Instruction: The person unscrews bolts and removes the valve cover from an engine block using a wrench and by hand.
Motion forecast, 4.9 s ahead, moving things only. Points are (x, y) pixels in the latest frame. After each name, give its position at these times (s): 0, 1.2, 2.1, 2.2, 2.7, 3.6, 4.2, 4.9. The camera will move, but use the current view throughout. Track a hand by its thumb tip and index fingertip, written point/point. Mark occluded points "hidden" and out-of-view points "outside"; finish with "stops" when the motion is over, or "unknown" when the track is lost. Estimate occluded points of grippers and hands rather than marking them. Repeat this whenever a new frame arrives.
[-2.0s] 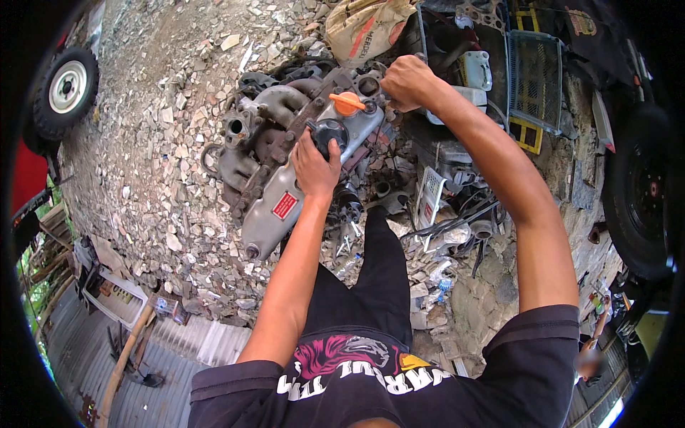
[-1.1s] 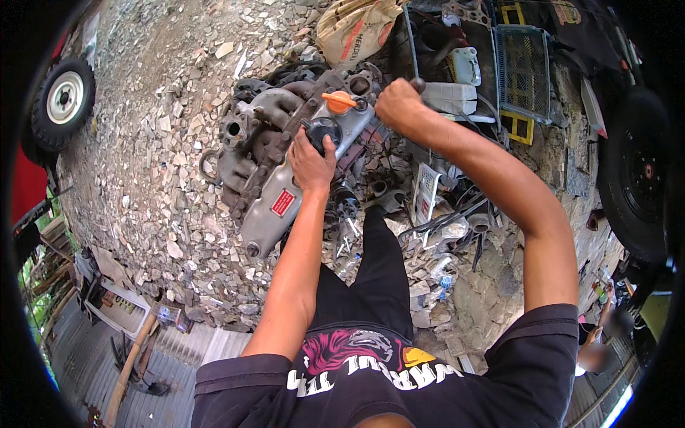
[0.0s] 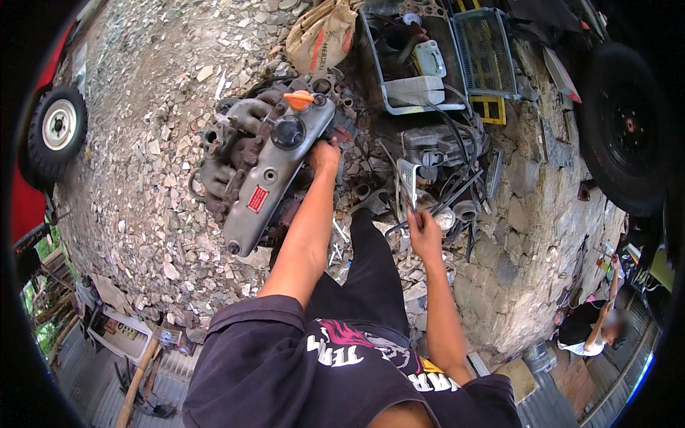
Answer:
T-handle socket wrench: (399, 178) (182, 424) (255, 415) (254, 413) (278, 393) (315, 278) (319, 278) hidden
large silver combination wrench: hidden hidden (336, 249) (336, 249) (336, 249) (336, 249) (335, 242) (332, 280)
left hand: (335, 139)/(326, 148) (248, 321)/(250, 302) (261, 361)/(264, 352) (262, 363)/(266, 355) (259, 335)/(262, 328) (302, 275)/(304, 269) (312, 253)/(316, 244) (242, 255)/(247, 250)
right hand: (409, 212)/(418, 220) (249, 314)/(259, 302) (272, 361)/(274, 357) (275, 361)/(276, 357) (284, 344)/(297, 338) (317, 274)/(316, 268) (345, 236)/(350, 232) (354, 249)/(354, 247)

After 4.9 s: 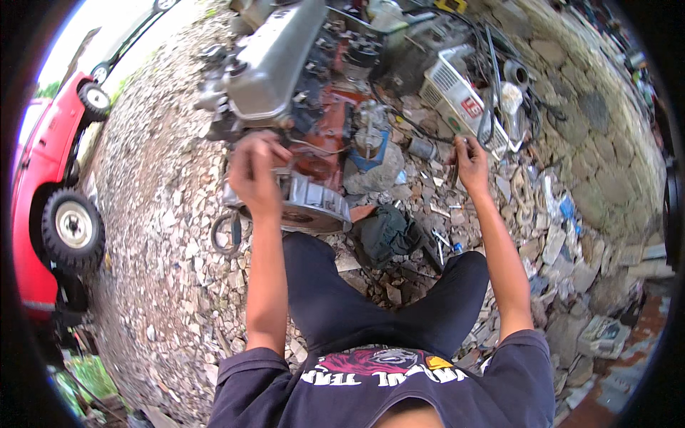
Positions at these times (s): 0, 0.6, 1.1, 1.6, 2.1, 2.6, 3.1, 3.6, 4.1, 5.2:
large silver combination wrench: (456, 171) (247, 54) (238, 51) (314, 8) (293, 38) (282, 37) (262, 72) (275, 49) (263, 66) (452, 197)
left hand: (261, 149)/(270, 142) (221, 71)/(235, 55) (233, 74)/(234, 59) (234, 75)/(236, 60) (246, 74)/(231, 62) (248, 70)/(229, 60) (244, 72)/(231, 61) (247, 72)/(232, 63) (243, 73)/(227, 64) (277, 98)/(248, 86)
right hand: (451, 141)/(450, 146) (249, 53)/(245, 48) (250, 58)/(253, 53) outside (324, 14)/(321, 18) (305, 11)/(301, 20) (310, 72)/(313, 75) (306, 48)/(304, 42) (294, 71)/(300, 62) (441, 208)/(440, 210)

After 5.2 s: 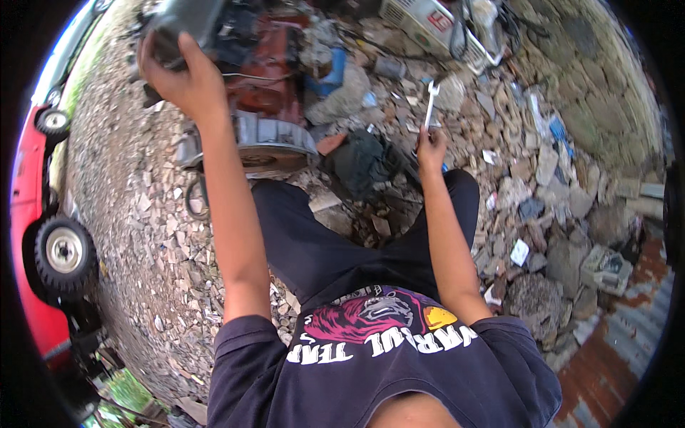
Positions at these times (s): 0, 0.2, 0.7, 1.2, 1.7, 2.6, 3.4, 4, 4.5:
large silver combination wrench: (430, 106) (423, 165) (411, 167) (411, 167) (411, 167) hidden hidden hidden hidden
silver combination wrench: hidden hidden (427, 162) (431, 169) (428, 152) (388, 122) (162, 22) outside (141, 16)
left hand: (200, 31)/(170, 31) (350, 118)/(341, 102) (368, 165)/(363, 158) (379, 178)/(375, 173) (393, 177)/(391, 174) (383, 151)/(380, 152) (130, 36)/(158, 19) (137, 40)/(157, 17) (146, 40)/(152, 21)
right hand: (423, 128)/(422, 130) (419, 175)/(424, 179) (426, 171)/(433, 163) (431, 175)/(436, 173) (425, 161)/(422, 161) (387, 129)/(377, 129) (171, 31)/(172, 29) outside (76, 64)/(100, 33)

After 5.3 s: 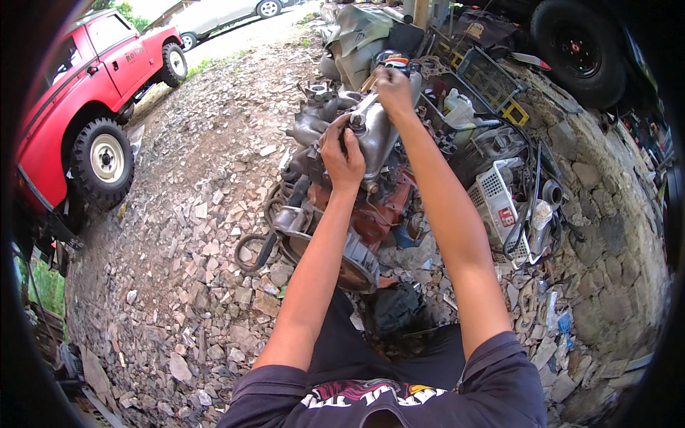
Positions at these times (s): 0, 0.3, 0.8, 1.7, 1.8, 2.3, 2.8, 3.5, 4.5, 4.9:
silver combination wrench: (367, 104) (292, 79) (377, 102) (360, 96) (366, 85) (425, 146) (474, 241) (360, 246) hidden hidden
left hand: (344, 131)/(346, 117) (343, 133)/(343, 124) (346, 130)/(348, 118) (347, 129)/(350, 114) (348, 128)/(351, 115) (350, 128)/(353, 110) (340, 159)/(343, 141) (308, 180)/(315, 180) (345, 170)/(358, 166) (337, 169)/(356, 166)
right hand: (376, 69)/(375, 74) (278, 85)/(295, 86) (389, 74)/(388, 91) (371, 70)/(370, 84) (382, 63)/(375, 76) (429, 151)/(429, 143) (496, 244)/(465, 255) (357, 256)/(346, 253) (306, 191)/(322, 191) (320, 189)/(323, 190)

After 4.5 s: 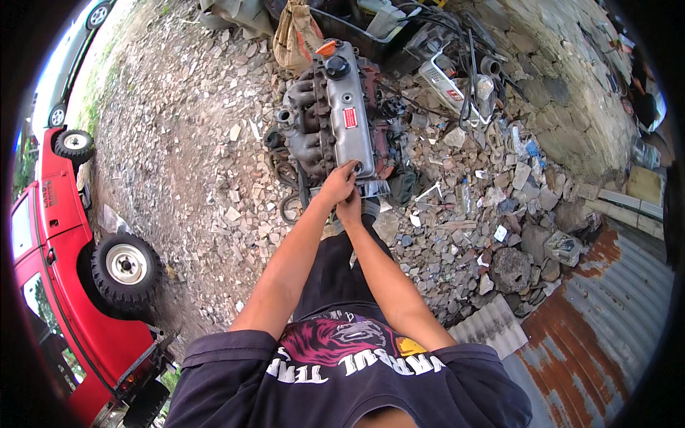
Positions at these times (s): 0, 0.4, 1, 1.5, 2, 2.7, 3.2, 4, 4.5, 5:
silver combination wrench: hidden hidden (371, 172) (370, 167) (387, 181) (359, 186) (375, 173) (401, 151) (359, 178) (359, 187)
left hand: (355, 173)/(357, 160) (352, 177)/(357, 164) (358, 174)/(359, 166) (356, 175)/(354, 165) (365, 172)/(360, 166) (349, 161)/(353, 161) (353, 162)/(357, 165) (351, 160)/(354, 168) (353, 158)/(358, 165) (358, 156)/(359, 165)
right hand: (337, 190)/(343, 180) (343, 182)/(340, 176) (376, 175)/(378, 172) (374, 165)/(379, 159) (383, 174)/(385, 178) (353, 192)/(354, 194) (350, 178)/(344, 176) (394, 154)/(397, 152) (353, 181)/(349, 183) (346, 171)/(343, 170)

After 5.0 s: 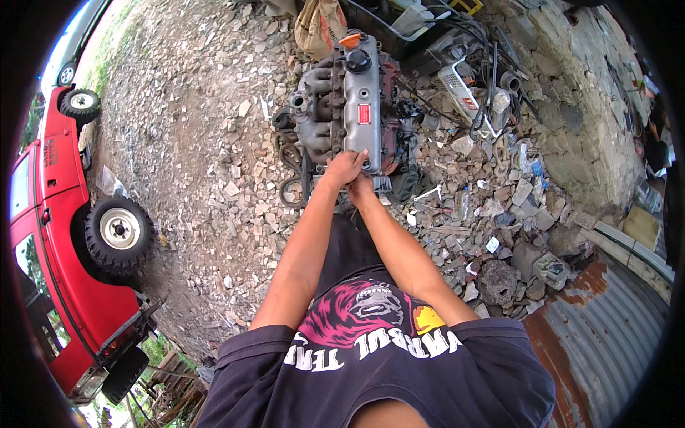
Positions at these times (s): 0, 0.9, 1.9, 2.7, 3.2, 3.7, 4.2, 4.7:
silver combination wrench: (362, 183) (359, 198) (379, 170) (363, 173) (364, 172) (362, 202) (359, 173) (398, 166)
right hand: (352, 164)/(349, 163) (367, 184)/(367, 182) (378, 167)/(380, 169) (354, 171)/(350, 172) (364, 167)/(361, 175) (370, 178)/(367, 183) (357, 165)/(353, 169) (400, 158)/(398, 163)

